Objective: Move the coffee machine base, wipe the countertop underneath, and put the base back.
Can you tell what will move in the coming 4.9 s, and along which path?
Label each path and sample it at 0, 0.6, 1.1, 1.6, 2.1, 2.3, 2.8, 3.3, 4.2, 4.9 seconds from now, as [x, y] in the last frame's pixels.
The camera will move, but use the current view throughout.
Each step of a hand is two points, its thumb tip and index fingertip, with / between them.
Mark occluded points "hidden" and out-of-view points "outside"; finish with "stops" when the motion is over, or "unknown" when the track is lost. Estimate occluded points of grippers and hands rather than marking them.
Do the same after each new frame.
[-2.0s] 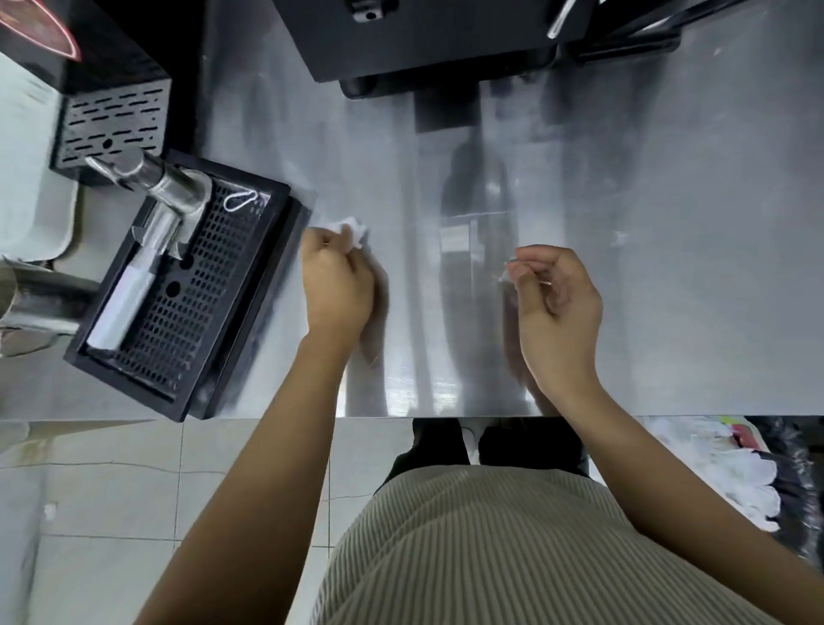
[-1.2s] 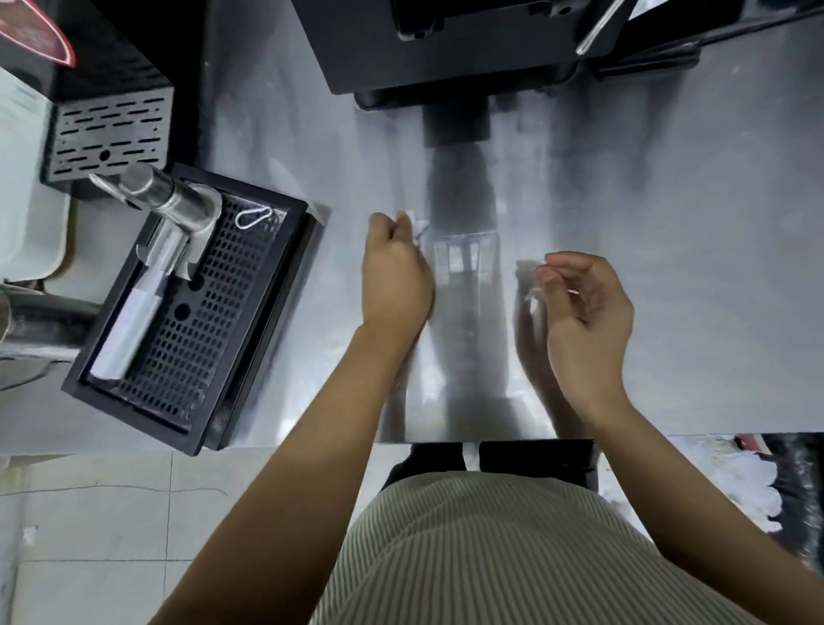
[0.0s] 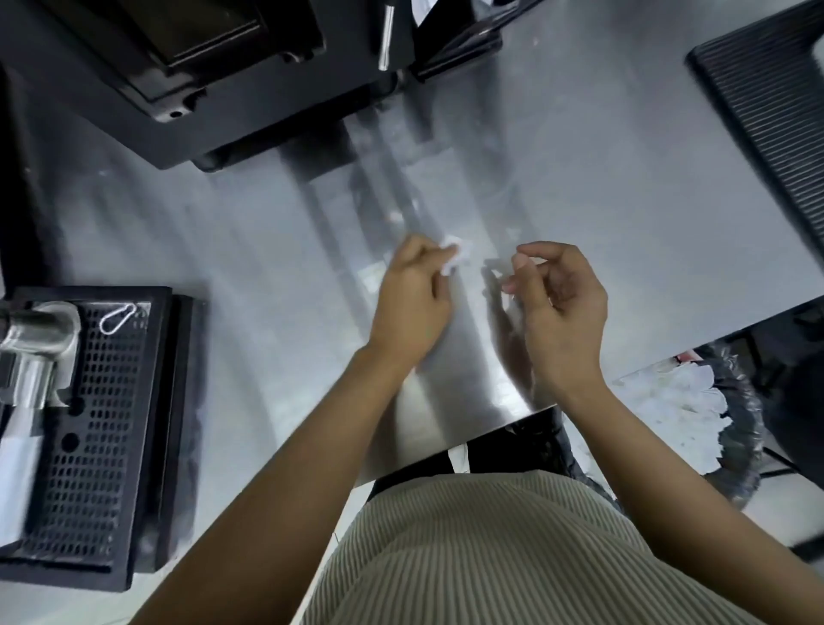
crumpled white paper towel: [451, 254] [459, 286] [439, 308] [103, 472] [30, 582] [37, 582] [47, 575] [45, 574] [129, 365] [174, 242]
black coffee machine drip tray with metal tools: [75, 436] [75, 436] [75, 436] [75, 436] [76, 440] [77, 435] [73, 438] [82, 431] [237, 271] [305, 197]
left hand: [437, 268]/[455, 249] [437, 290]/[460, 275] [418, 323]/[432, 300] [116, 476]/[91, 466] [22, 594]/[50, 582] [43, 593]/[69, 582] [44, 589]/[67, 575] [46, 586]/[63, 576] [127, 375]/[141, 370] [177, 254]/[187, 259]
right hand: [524, 258]/[521, 254] [553, 238]/[544, 247] [480, 265]/[472, 274] [246, 330]/[244, 310] [112, 325]/[143, 284] [117, 301]/[153, 296] [111, 287]/[151, 306] [139, 286]/[176, 295] [350, 195]/[338, 208] [426, 169]/[409, 185]

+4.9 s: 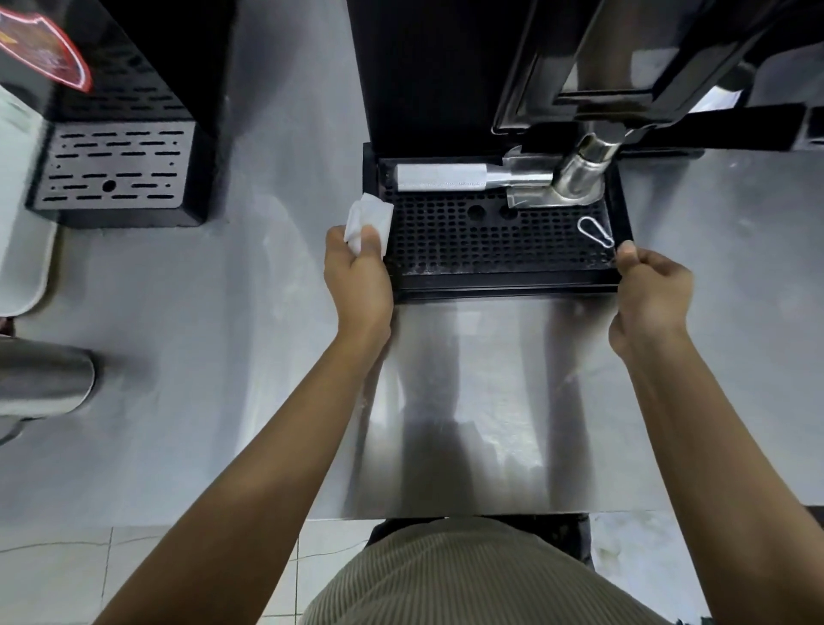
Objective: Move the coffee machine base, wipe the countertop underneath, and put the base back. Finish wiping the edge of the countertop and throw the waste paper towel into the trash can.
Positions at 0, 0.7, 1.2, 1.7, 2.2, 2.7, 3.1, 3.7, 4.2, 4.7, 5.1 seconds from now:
crumpled white paper towel: [369, 220] [307, 276] [395, 328] [308, 330] [287, 381] [420, 394] [541, 395] [578, 448] [579, 371] [698, 400] [618, 472]
left hand: [367, 233]/[372, 240] [300, 290]/[307, 279] [381, 343]/[390, 336] [288, 344]/[309, 331] [274, 393]/[284, 371] [404, 418]/[413, 392] [533, 412]/[540, 384] [571, 457]/[580, 456] [571, 377]/[585, 377] [689, 412]/[701, 400] [611, 473]/[618, 485]
right hand: [624, 243]/[612, 253] [461, 295]/[472, 269] [462, 282]/[461, 270] [468, 336]/[461, 315] [468, 366]/[460, 359] [561, 384]/[550, 384] [726, 389]/[705, 389] [769, 427]/[772, 430] [817, 424]/[806, 419] outside outside

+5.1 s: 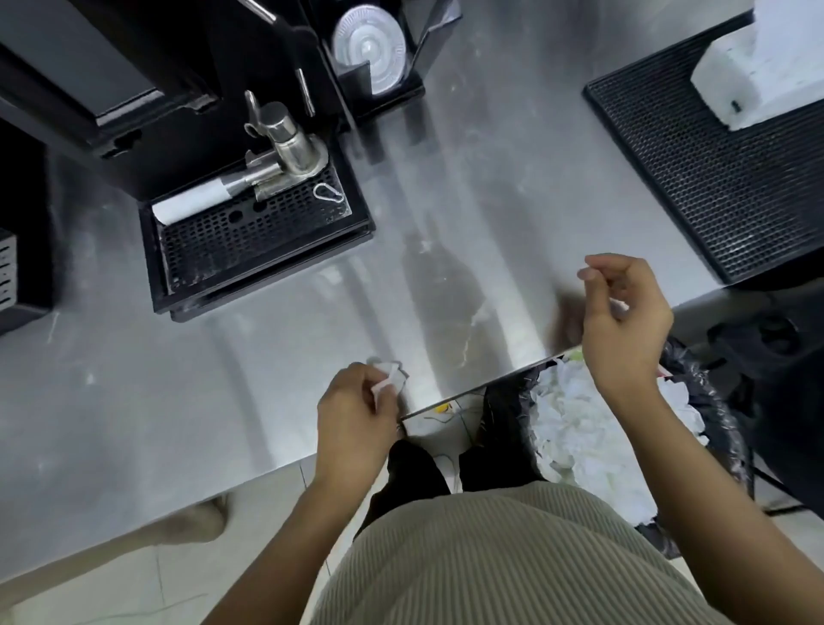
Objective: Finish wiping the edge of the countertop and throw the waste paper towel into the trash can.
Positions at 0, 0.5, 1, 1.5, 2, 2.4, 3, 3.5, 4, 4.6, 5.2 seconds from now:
crumpled white paper towel: [390, 379] [441, 312] [619, 326] [495, 288] [367, 269] [402, 261] [430, 230] [327, 288] [559, 301] [569, 283] [472, 159]
left hand: [387, 383]/[390, 389] [439, 321]/[442, 319] [608, 333]/[613, 333] [482, 299]/[486, 296] [367, 272]/[366, 272] [390, 275]/[395, 270] [416, 244]/[425, 235] [324, 290]/[328, 284] [542, 317]/[556, 301] [548, 297]/[562, 285] [470, 162]/[465, 180]
right hand: [596, 272]/[590, 261] [638, 294]/[631, 293] [713, 340]/[698, 341] [720, 366]/[705, 367] [595, 323]/[591, 314] [529, 286]/[536, 275] [543, 292]/[542, 279] [589, 281]/[583, 290] [686, 347]/[684, 329] [737, 367]/[724, 368] [707, 345]/[701, 345]

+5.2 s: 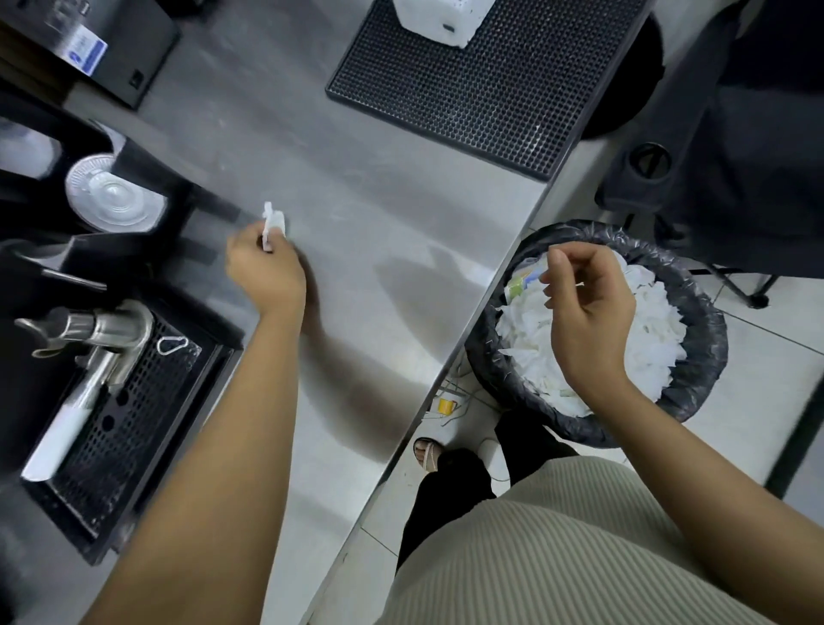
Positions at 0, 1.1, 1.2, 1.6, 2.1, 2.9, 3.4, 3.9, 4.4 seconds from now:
crumpled white paper towel: [273, 223] [451, 198] [512, 231] [305, 138] [515, 185] [454, 187] [483, 365] [490, 312] [507, 326]
left hand: [272, 228]/[283, 242] [436, 217]/[449, 201] [499, 243]/[512, 224] [304, 145]/[314, 156] [497, 195]/[508, 178] [437, 202]/[448, 186] [459, 373]/[471, 362] [455, 344]/[463, 349] [477, 318]/[489, 326]
right hand: [558, 253]/[552, 258] [582, 238]/[573, 243] [573, 208]/[568, 207] [563, 194]/[550, 160] [585, 215]/[552, 161] [603, 222]/[548, 158] [575, 285]/[545, 242] [540, 314]/[527, 298] [574, 306]/[559, 288]

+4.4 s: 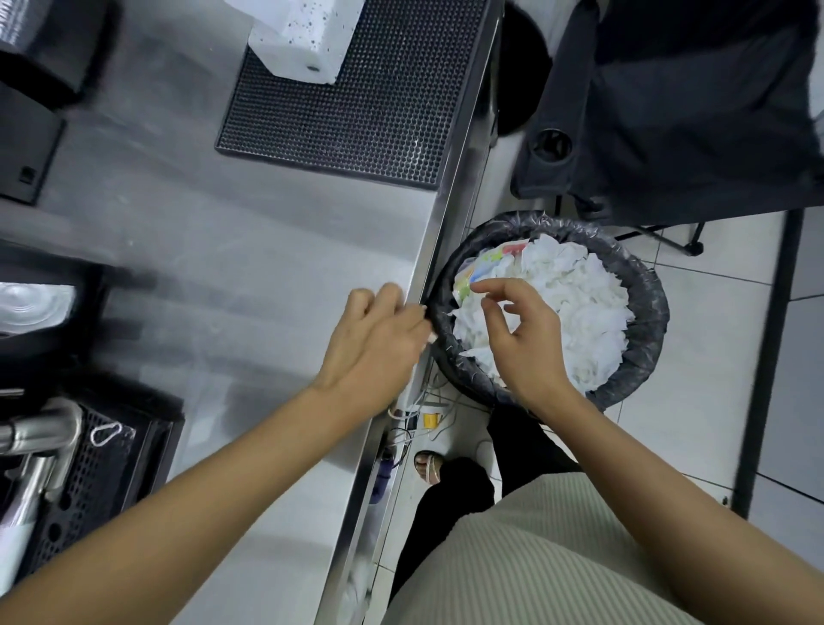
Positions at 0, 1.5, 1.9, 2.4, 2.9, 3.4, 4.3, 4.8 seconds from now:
crumpled white paper towel: [431, 335] [359, 229] [442, 234] [460, 244] [470, 230] [446, 201] [474, 255] [445, 275]
left hand: [401, 335]/[415, 340] [351, 235]/[356, 225] [424, 242]/[436, 213] [402, 257]/[376, 224] [382, 260]/[371, 243] [382, 259]/[373, 243] [377, 260]/[373, 248] [343, 295]/[342, 280]
right hand: [490, 301]/[470, 288] [491, 288]/[471, 283] [492, 279]/[481, 274] [466, 258]/[468, 240] [476, 237]/[478, 222] [454, 211]/[452, 192] [479, 263]/[471, 258] [450, 284]/[448, 273]

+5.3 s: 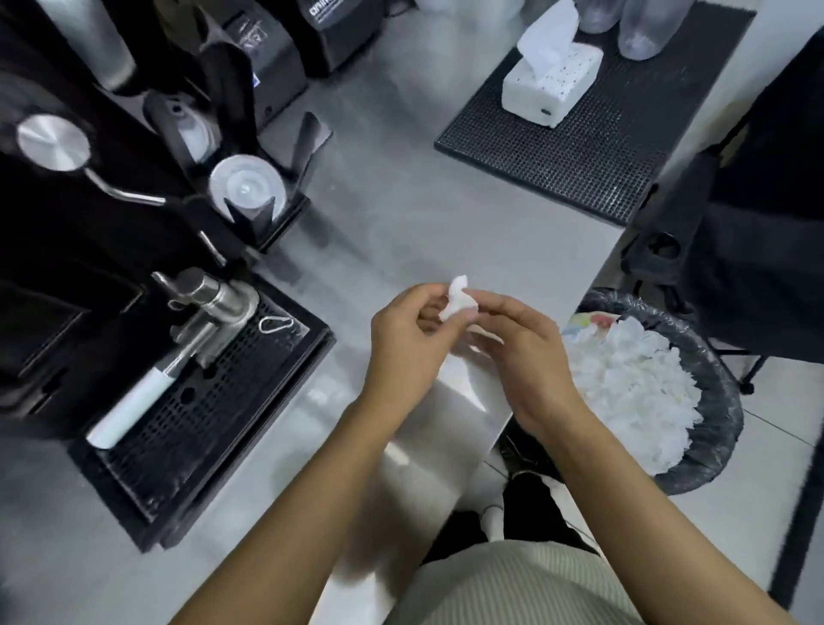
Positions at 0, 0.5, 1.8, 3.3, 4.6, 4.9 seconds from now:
crumpled white paper towel: [457, 299] hidden [346, 140] [326, 245] [330, 291] [378, 332]
left hand: [473, 313]/[464, 292] [296, 257]/[302, 250] [342, 148]/[348, 149] [320, 247]/[324, 251] [309, 300]/[307, 297] [365, 356]/[372, 344]
right hand: [476, 321]/[460, 300] [433, 361]/[421, 347] [478, 175]/[465, 168] [499, 183]/[478, 167] [485, 269]/[471, 254] [484, 286]/[469, 268]

